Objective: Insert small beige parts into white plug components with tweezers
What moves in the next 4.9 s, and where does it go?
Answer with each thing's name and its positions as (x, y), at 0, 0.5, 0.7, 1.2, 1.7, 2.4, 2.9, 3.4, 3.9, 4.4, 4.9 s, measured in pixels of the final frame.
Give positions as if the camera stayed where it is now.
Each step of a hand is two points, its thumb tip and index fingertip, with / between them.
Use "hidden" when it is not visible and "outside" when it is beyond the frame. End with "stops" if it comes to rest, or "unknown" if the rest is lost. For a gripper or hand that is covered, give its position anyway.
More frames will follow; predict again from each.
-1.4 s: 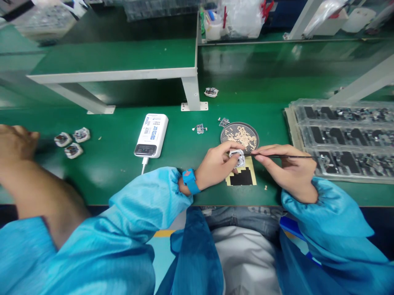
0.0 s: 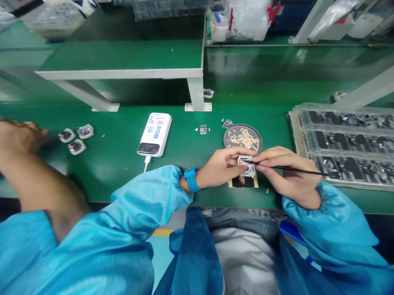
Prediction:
black tweezers: (288, 169) (286, 163) (283, 161) (302, 169) (295, 175) (296, 180) (348, 170) (282, 145) (257, 140) (260, 137) (259, 137)
white plug housing: (246, 166) (246, 166) (247, 166) (242, 162) (242, 162) (243, 165) (240, 165) (234, 151) (236, 145) (238, 146) (241, 147)
small circuit board insert: hidden hidden hidden hidden hidden hidden (329, 166) (252, 152) (238, 146) (238, 147) (241, 148)
left hand: (254, 170)/(256, 157) (257, 169)/(257, 156) (255, 169)/(257, 156) (245, 164)/(251, 150) (242, 166)/(253, 152) (245, 168)/(251, 156) (253, 167)/(250, 160) (241, 142)/(242, 142) (240, 153)/(244, 133) (242, 152)/(242, 135) (246, 151)/(246, 135)
right hand: (258, 170)/(261, 166) (258, 166)/(265, 162) (257, 165)/(264, 162) (270, 171)/(276, 166) (262, 174)/(266, 170) (273, 181)/(276, 180) (331, 172)/(335, 165) (258, 153)/(260, 149) (241, 151)/(242, 151) (243, 150)/(248, 154) (245, 149)/(250, 140)

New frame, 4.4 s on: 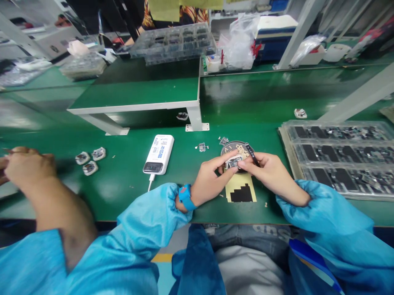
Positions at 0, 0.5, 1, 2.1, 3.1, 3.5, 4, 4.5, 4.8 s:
black tweezers: (252, 154) (251, 154) (249, 170) (249, 174) (246, 176) (245, 177) (248, 187) stops
left hand: (237, 168)/(237, 152) (240, 167)/(240, 152) (237, 175)/(239, 155) (243, 174)/(239, 152) (243, 171)/(237, 151) (240, 170)/(237, 151) (243, 171)/(237, 152) (242, 170)/(237, 153) (240, 169)/(236, 152)
right hand: (237, 166)/(244, 169) (239, 165)/(244, 156) (243, 174)/(235, 164) (250, 170)/(241, 166) (248, 171)/(241, 165) stops

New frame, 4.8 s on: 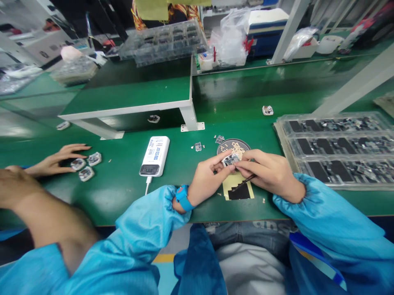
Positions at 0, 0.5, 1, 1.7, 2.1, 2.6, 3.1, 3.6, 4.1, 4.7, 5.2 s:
black tweezers: (245, 182) (247, 184) (250, 185) (253, 177) (258, 170) (251, 148) (247, 154) (239, 162) (246, 153) (240, 152) (246, 139)
white plug housing: (231, 161) (231, 162) (231, 163) (232, 162) (231, 159) (225, 152) (226, 153) (225, 155) (227, 152) (228, 147) (221, 130)
white plug housing: (267, 111) (267, 111) (267, 111) (267, 111) (267, 111) (267, 111) (267, 111) (267, 111) (267, 111) (267, 111) (243, 111)
small circuit board insert: (231, 161) (231, 163) (231, 164) (232, 163) (231, 160) (225, 153) hidden hidden hidden hidden hidden
left hand: (236, 167)/(232, 150) (237, 169)/(235, 152) (238, 172)/(236, 153) (236, 170)/(234, 151) (235, 165)/(235, 151) (227, 155)/(226, 150) (225, 158)/(229, 152) (226, 159)/(229, 154) (228, 154)/(231, 149) (228, 147)/(230, 145) (239, 118)/(235, 103)
right hand: (243, 168)/(238, 165) (242, 169)/(237, 163) (246, 169)/(238, 164) (240, 168)/(238, 156) (231, 162)/(232, 158) (225, 154)/(227, 149) (237, 154)/(233, 150) (234, 159)/(229, 157) (237, 153)/(235, 149) (238, 152)/(235, 150) (241, 143)/(239, 143)

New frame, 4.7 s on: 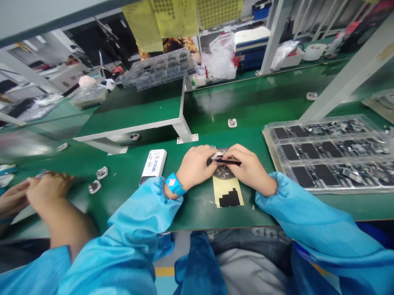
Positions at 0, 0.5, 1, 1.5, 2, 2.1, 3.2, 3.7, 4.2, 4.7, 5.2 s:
black tweezers: (228, 161) (233, 149) (230, 155) (234, 153) (252, 170) (251, 171) (254, 183) (254, 184) (258, 184) (257, 184) (255, 175)
white plug housing: (217, 157) (210, 142) (202, 127) stops
white plug housing: (232, 123) (230, 123) (205, 142) (207, 176) (222, 188) (222, 188) (222, 186) (222, 186) (222, 185) (220, 183) (220, 181)
left hand: (217, 157)/(219, 155) (230, 127)/(227, 114) (213, 148)/(207, 135) (218, 173)/(211, 167) (229, 187)/(229, 182) (229, 187)/(229, 181) (228, 184)/(228, 178) (227, 183)/(228, 178) (227, 182)/(229, 177) (226, 179)/(229, 173) (224, 178)/(227, 171)
right hand: (226, 161)/(223, 160) (229, 153)/(227, 153) (228, 158)/(226, 157) (229, 159)/(234, 166) (240, 175)/(245, 174) (240, 177)/(244, 175) (237, 187)/(236, 184) (236, 187)/(235, 184) (238, 188)/(239, 183) (238, 188)/(238, 184) (243, 179)/(243, 180)

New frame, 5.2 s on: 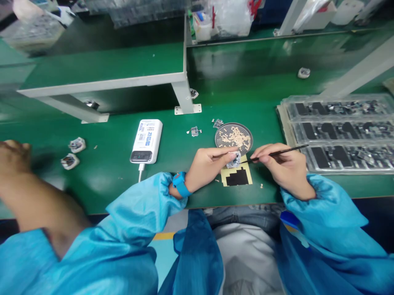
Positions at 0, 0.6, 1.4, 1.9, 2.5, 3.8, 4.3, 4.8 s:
black tweezers: (276, 153) (392, 110) (300, 113) (246, 145) (247, 141) (249, 138) (243, 138) (248, 132)
white plug housing: (234, 159) (231, 159) (231, 164) (219, 146) (228, 144) stops
small circuit board insert: hidden hidden (281, 118) (228, 150) (229, 146) stops
left hand: (236, 156)/(238, 148) (241, 163)/(234, 146) (241, 160)/(233, 156) (218, 135)/(226, 137) (232, 151)/(230, 135) (233, 152)/(231, 134) (232, 151)/(232, 136) (231, 148)/(231, 144)
right hand: (259, 158)/(259, 158) (359, 116)/(354, 119) (279, 123)/(281, 116) (234, 151)/(238, 140) (232, 147)/(245, 143) (230, 149)/(234, 136) (228, 148)/(230, 141) (227, 144)/(236, 143)

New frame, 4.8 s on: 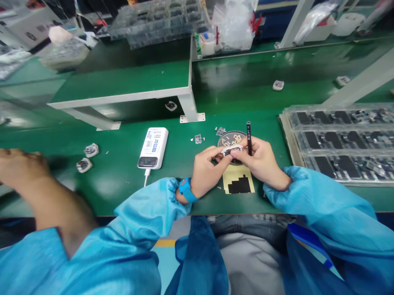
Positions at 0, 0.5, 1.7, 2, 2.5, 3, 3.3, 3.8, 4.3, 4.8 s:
black tweezers: (249, 140) (256, 141) (260, 134) (265, 132) (263, 135) (245, 154) (242, 160) (244, 161) (268, 150) (259, 155)
white plug housing: (231, 151) (230, 150) (230, 103) (227, 103) (220, 105) (208, 107) stops
white plug housing: (278, 85) (278, 85) (278, 85) (275, 81) (255, 97) (211, 157) (218, 170) (221, 169) (220, 166) (221, 164)
left hand: (233, 155)/(233, 152) (229, 153)/(235, 145) (231, 102)/(228, 94) (267, 94)/(269, 77) (247, 112)/(248, 94) (225, 165)/(217, 154) (232, 165)/(228, 163) (232, 161)/(227, 160) (230, 164)/(224, 158) (227, 162)/(225, 157)
right hand: (229, 152)/(238, 150) (237, 146)/(237, 140) (253, 134)/(247, 134) (258, 132)/(259, 146) (248, 142)/(247, 144) (235, 171)/(236, 166) (234, 175)/(235, 170) (234, 176)/(237, 171) (243, 161)/(246, 155) (238, 163)/(237, 158)

